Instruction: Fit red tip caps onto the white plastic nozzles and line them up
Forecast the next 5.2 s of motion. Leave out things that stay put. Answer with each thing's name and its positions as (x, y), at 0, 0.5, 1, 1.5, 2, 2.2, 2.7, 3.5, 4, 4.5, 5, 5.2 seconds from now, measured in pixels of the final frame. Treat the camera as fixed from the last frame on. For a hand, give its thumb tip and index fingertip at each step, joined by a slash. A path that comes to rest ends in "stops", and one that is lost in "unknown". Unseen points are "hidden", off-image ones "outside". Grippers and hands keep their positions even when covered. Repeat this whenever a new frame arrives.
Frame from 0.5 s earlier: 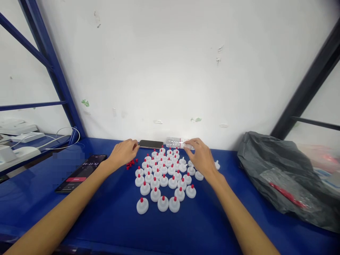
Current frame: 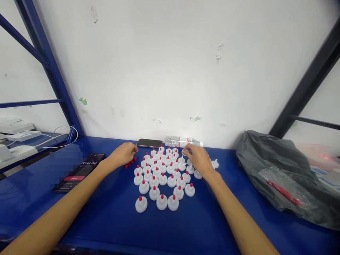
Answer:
white plastic nozzle: (186, 151) (185, 157) (182, 160) (185, 159) (173, 163) (170, 166) (167, 158) (187, 167) (187, 177) stops
white plastic nozzle with red tip: (190, 190) (190, 190) (190, 190) (190, 190) (190, 190) (190, 190) (190, 190) (190, 190) (190, 190) (191, 192) (172, 164) (164, 163)
left hand: (132, 152)/(137, 153) (133, 155)/(137, 156) (137, 153)/(136, 157) (141, 145)/(140, 149) (155, 154)/(161, 149) (164, 168)/(167, 164) (157, 155)/(152, 165) (131, 151)/(135, 151) (134, 155)/(132, 151) (135, 155)/(132, 153) (153, 148)/(153, 150) (165, 164)/(166, 158)
right hand: (184, 151)/(184, 152) (186, 149)/(185, 152) (187, 157)/(185, 159) (184, 153)/(187, 156) (169, 156)/(174, 154) (165, 160)/(171, 158) (166, 162)/(168, 154) (184, 163)/(185, 164) (188, 176)/(187, 173) (194, 191)/(191, 188) (173, 159)/(174, 160) (165, 159)/(167, 159)

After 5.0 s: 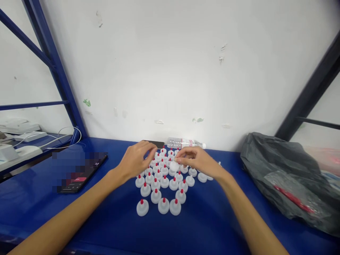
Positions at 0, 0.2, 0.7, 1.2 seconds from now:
white plastic nozzle with red tip: (174, 166) (166, 166) (164, 159) (167, 162)
left hand: (155, 150)/(155, 151) (167, 166)/(168, 160) (163, 155)/(164, 153) (164, 162)/(164, 161)
right hand: (175, 161)/(176, 162) (167, 161)/(169, 161) (164, 170)/(162, 150) (164, 170)/(165, 158)

